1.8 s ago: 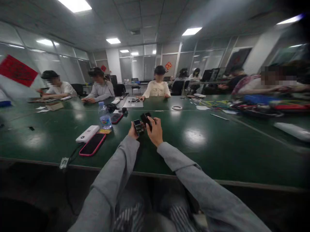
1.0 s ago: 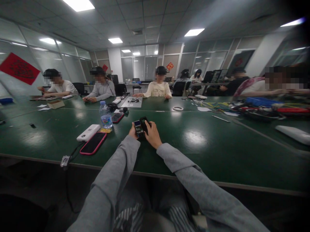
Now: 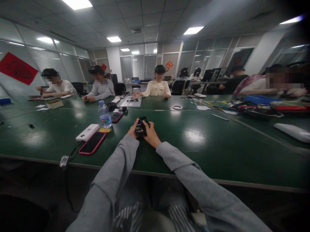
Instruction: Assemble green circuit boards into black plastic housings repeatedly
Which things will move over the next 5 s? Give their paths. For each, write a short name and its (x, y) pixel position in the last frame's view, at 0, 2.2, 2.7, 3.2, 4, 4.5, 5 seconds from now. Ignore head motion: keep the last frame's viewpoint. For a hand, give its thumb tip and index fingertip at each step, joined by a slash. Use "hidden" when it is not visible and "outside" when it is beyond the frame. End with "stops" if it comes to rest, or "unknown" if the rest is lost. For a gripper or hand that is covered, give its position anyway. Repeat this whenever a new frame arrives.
green circuit board with small display: hidden (138, 120) (137, 120) (137, 120) (142, 118) (144, 118) (147, 119)
black plastic housing: (144, 124) hidden hidden (210, 114) stops

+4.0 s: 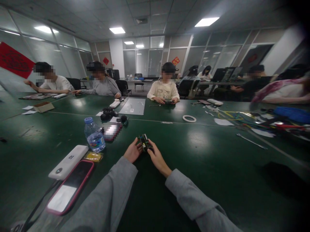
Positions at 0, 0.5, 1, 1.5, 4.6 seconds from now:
green circuit board with small display: (144, 143) (148, 143) (151, 147) (147, 144) hidden
black plastic housing: (285, 180) (285, 180) (285, 180) (285, 180) (239, 156)
left hand: (138, 138)/(143, 139) (144, 145)/(142, 137) (144, 142)/(146, 142) stops
right hand: (148, 149)/(148, 139) (146, 148)/(150, 140) (154, 144)/(147, 146) (150, 145)/(147, 145) (236, 158)/(246, 152)

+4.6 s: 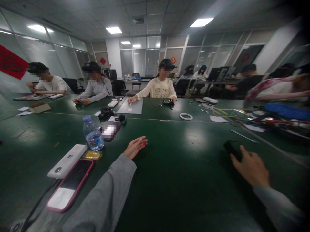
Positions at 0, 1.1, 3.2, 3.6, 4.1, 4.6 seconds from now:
black plastic housing: (233, 150) (150, 146) (146, 142) stops
left hand: (142, 139)/(145, 137) (144, 141)/(141, 134) (137, 135)/(145, 138) (138, 136)/(146, 138) (135, 135)/(145, 138) (135, 135)/(145, 138)
right hand: (230, 152)/(239, 146) (147, 146)/(150, 138) (142, 150)/(145, 139) stops

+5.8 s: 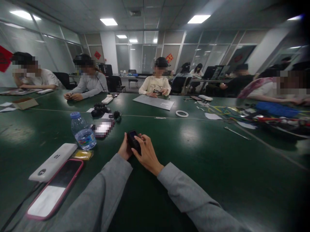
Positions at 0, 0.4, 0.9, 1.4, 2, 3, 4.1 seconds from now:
black plastic housing: (135, 142) (135, 141) (135, 141) (136, 140) (139, 140) (139, 136) (138, 135)
right hand: (135, 148)/(136, 136) (136, 148)/(136, 137) (137, 149)/(136, 138) (135, 150)/(137, 138) (139, 146)/(140, 135) (141, 142)/(141, 132) (141, 144)/(138, 133)

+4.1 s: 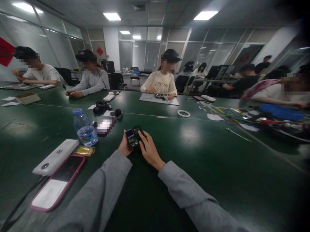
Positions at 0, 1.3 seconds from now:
right hand: (141, 143)/(139, 132) (149, 139)/(150, 128)

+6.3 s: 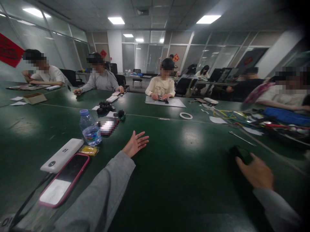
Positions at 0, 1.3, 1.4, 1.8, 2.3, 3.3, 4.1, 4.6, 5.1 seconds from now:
green circuit board with small display: (244, 155) (139, 139) (139, 139) (140, 139) (141, 136) (136, 141) (133, 137) stops
black plastic housing: (239, 157) (145, 141) (145, 142) (146, 141) (147, 135) (141, 141) (142, 134) stops
left hand: (135, 131)/(144, 132) (140, 134)/(139, 131) (140, 134)/(139, 131) (140, 134)/(139, 130) (142, 135)/(144, 133) (132, 131)/(142, 134) (127, 131)/(138, 132) stops
right hand: (224, 152)/(236, 148) (143, 141)/(144, 137) (143, 142)/(143, 137) (144, 141)/(144, 136) (146, 140)/(150, 131) (141, 144)/(142, 136) (143, 135)/(145, 129) (142, 139)/(142, 129) (142, 138)/(144, 129)

